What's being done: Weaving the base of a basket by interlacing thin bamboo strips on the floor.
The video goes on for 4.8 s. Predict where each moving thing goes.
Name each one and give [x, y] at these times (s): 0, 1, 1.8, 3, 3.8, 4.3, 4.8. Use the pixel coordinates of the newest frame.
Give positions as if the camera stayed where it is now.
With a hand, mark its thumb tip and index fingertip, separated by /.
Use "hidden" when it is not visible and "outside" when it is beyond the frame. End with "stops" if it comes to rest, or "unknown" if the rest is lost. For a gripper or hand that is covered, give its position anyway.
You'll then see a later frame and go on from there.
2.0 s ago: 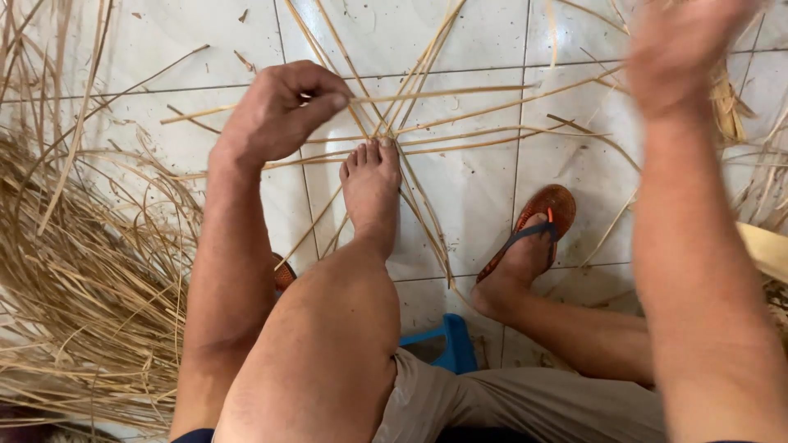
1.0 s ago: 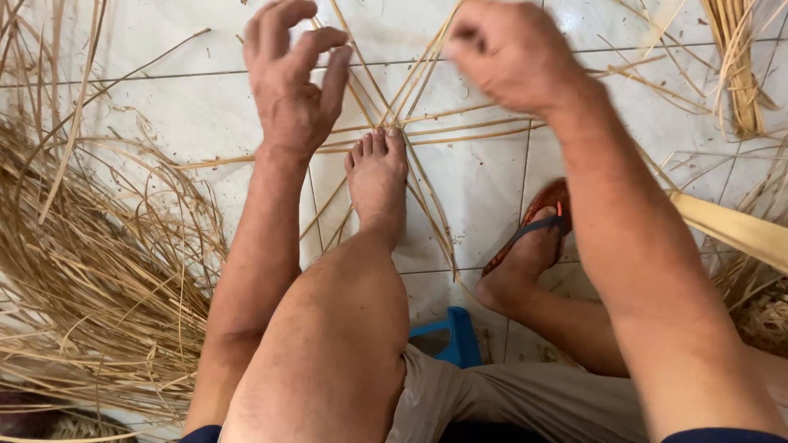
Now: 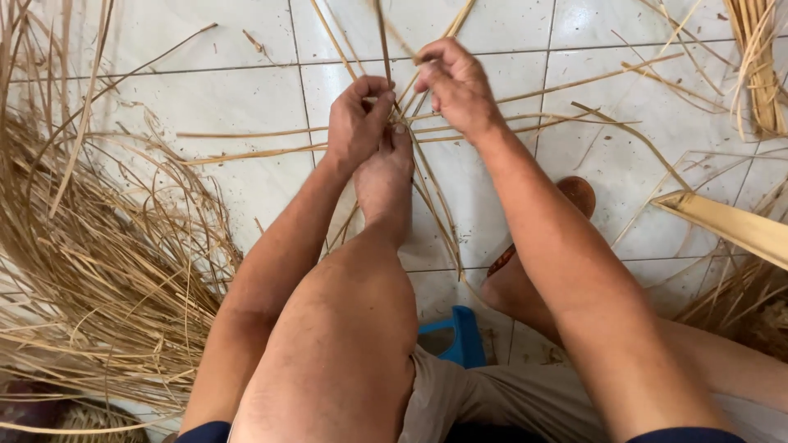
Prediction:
thin bamboo strip: [409, 52] [393, 110] [395, 112] [398, 112] hidden hidden hidden
left hand: [388, 96]/[391, 88] [378, 112]/[377, 108] [379, 117]/[387, 112] [381, 119]/[388, 111] [370, 105]/[379, 107] [365, 99]/[381, 91] [397, 101]/[398, 99]
right hand: [422, 69]/[417, 65] [432, 111]/[410, 107] [441, 112]/[411, 110] [431, 113]/[410, 115] [397, 141]/[387, 108] [399, 138]/[396, 122] [393, 143]/[389, 127]

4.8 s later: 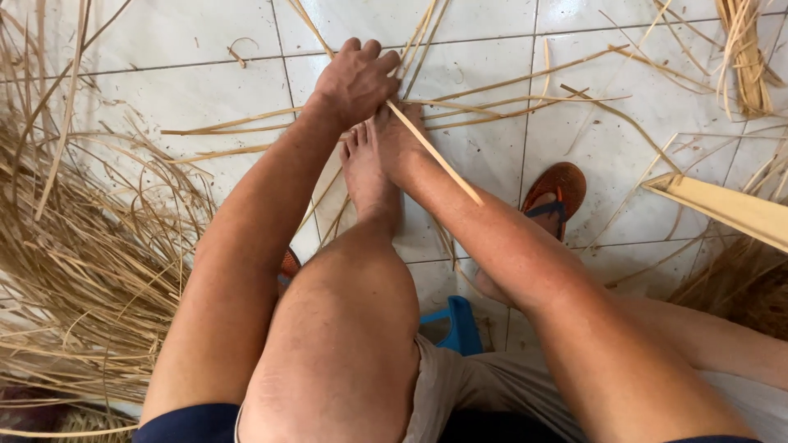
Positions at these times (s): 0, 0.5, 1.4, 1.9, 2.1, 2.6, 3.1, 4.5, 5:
thin bamboo strip: hidden hidden hidden hidden hidden hidden hidden [722, 42] [630, 33]
left hand: [383, 92]/[384, 91] [394, 97]/[385, 77] [395, 70]/[391, 83] [363, 101]/[377, 81] [362, 104]/[379, 90] [369, 106]/[384, 93] [369, 99]/[379, 91] [365, 117]/[383, 92] [359, 110]/[380, 85]
right hand: [381, 135]/[376, 119] [380, 137]/[378, 121] [390, 141]/[377, 107] [392, 129]/[385, 98] [393, 132]/[385, 101] [395, 141]/[391, 112] [687, 15]/[679, 35] [659, 27]/outside unknown

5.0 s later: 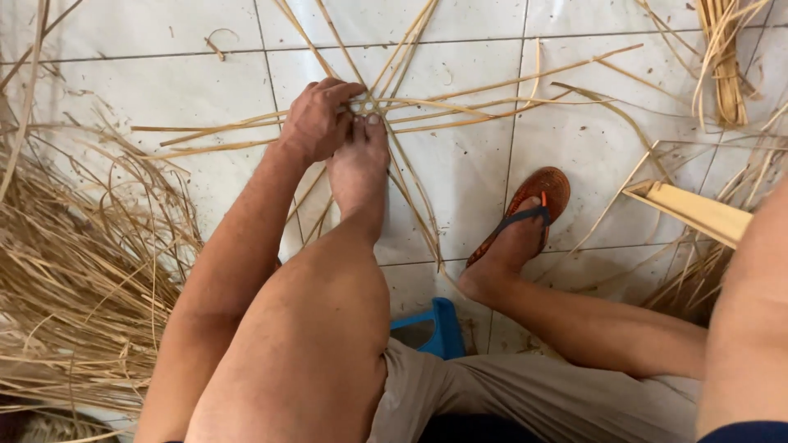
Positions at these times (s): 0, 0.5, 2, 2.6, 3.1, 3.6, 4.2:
star-shaped woven bamboo base: [367, 110] [367, 110] [367, 110] [355, 114] outside outside [349, 128]
thin bamboo strip: [614, 48] [462, 31] [363, 41] [339, 65] hidden hidden [375, 88]
left hand: [340, 114]/[362, 89] [416, 119]/[427, 41] [316, 156]/[312, 143] [317, 187]/[304, 167] [258, 27]/[262, 46] outside [268, 126]/[274, 137]

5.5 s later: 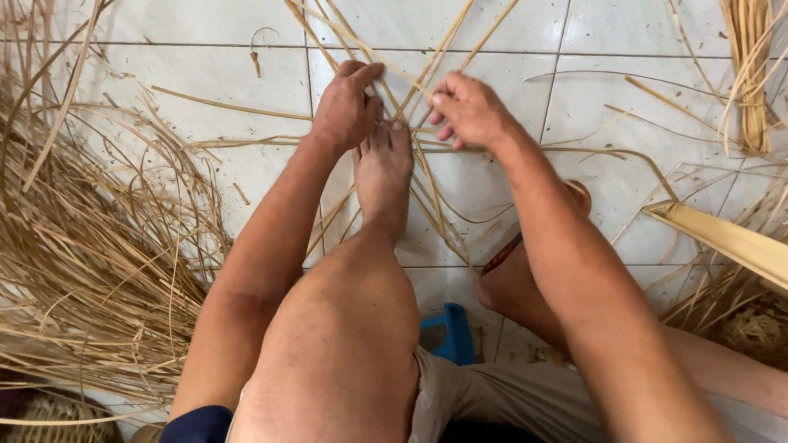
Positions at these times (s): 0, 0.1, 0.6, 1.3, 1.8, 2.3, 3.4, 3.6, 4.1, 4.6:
thin bamboo strip: [416, 84] [413, 100] [422, 109] [473, 64] [401, 114] [407, 119] [414, 113] [413, 105] [495, 28] [463, 77]
left hand: [371, 98]/[379, 69] [372, 95]/[383, 77] [368, 96]/[376, 78] [397, 99]/[390, 98] [386, 132]/[387, 132] [403, 104]/[400, 110] [375, 117]/[382, 114] [373, 108]/[380, 106] [386, 117]/[390, 110] [412, 114]/[408, 105]
right hand: [435, 98]/[432, 107] [435, 116]/[434, 124] [440, 121]/[438, 127] [478, 74]/[473, 78] [409, 112]/[402, 111] [413, 119]/[418, 122] [429, 109]/[420, 109] [425, 103]/[417, 101] [497, 24]/[497, 37] [609, 40]/[601, 46]

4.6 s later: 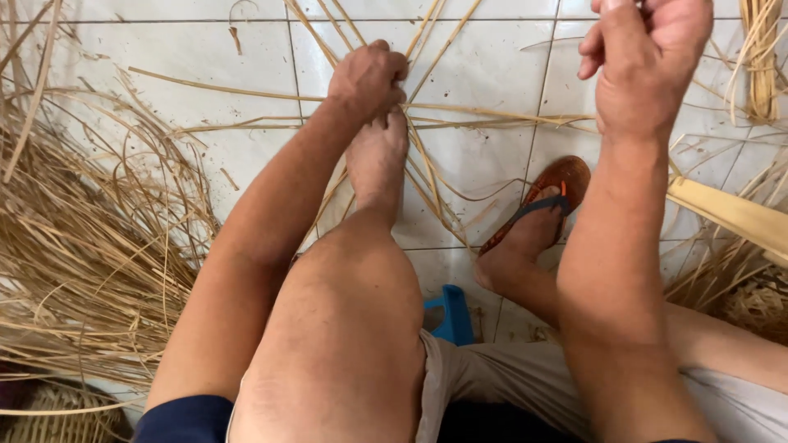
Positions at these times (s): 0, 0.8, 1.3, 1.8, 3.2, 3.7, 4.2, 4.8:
thin bamboo strip: [453, 49] [418, 112] [476, 77] outside [427, 21] [384, 83] [403, 94] [398, 96]
left hand: [402, 92]/[397, 82] [380, 89]/[383, 92] [402, 69]/[407, 72] [430, 79]/[434, 43] [398, 121]/[407, 111] [394, 133]/[400, 121] [388, 97]/[392, 82] [381, 100]/[383, 94]
right hand: outside/[598, 5] [420, 117]/[414, 113] [485, 80]/[464, 81] outside [434, 34]/[428, 28] [396, 79]/[390, 81] [417, 95]/[412, 94] [427, 94]/[410, 91]

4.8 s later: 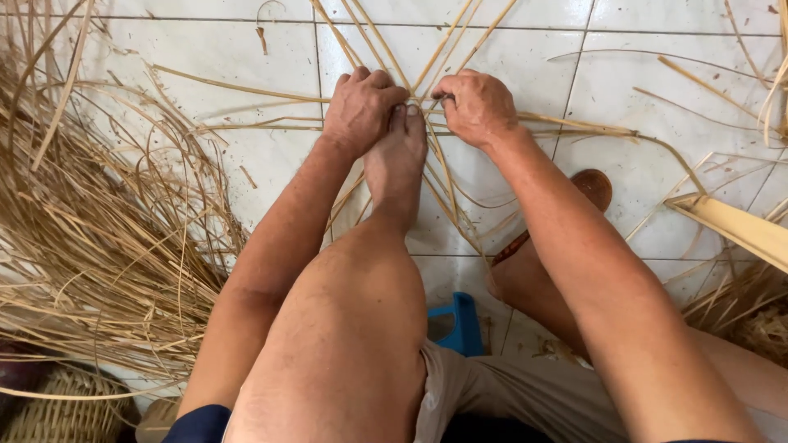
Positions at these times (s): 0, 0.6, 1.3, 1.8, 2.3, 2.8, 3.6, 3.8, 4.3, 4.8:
left hand: [404, 105]/[405, 98] [402, 102]/[405, 95] [403, 104]/[403, 101] [397, 103]/[406, 96] [395, 95]/[404, 92] [374, 95]/[387, 81] [383, 105]/[391, 94] [381, 128]/[370, 103] [380, 94]/[389, 76] [403, 60]/[419, 66]
right hand: [450, 100]/[434, 97] [445, 103]/[429, 97] [448, 109]/[431, 102] [438, 123]/[415, 91] [426, 135]/[416, 97] [430, 140]/[416, 99] stops

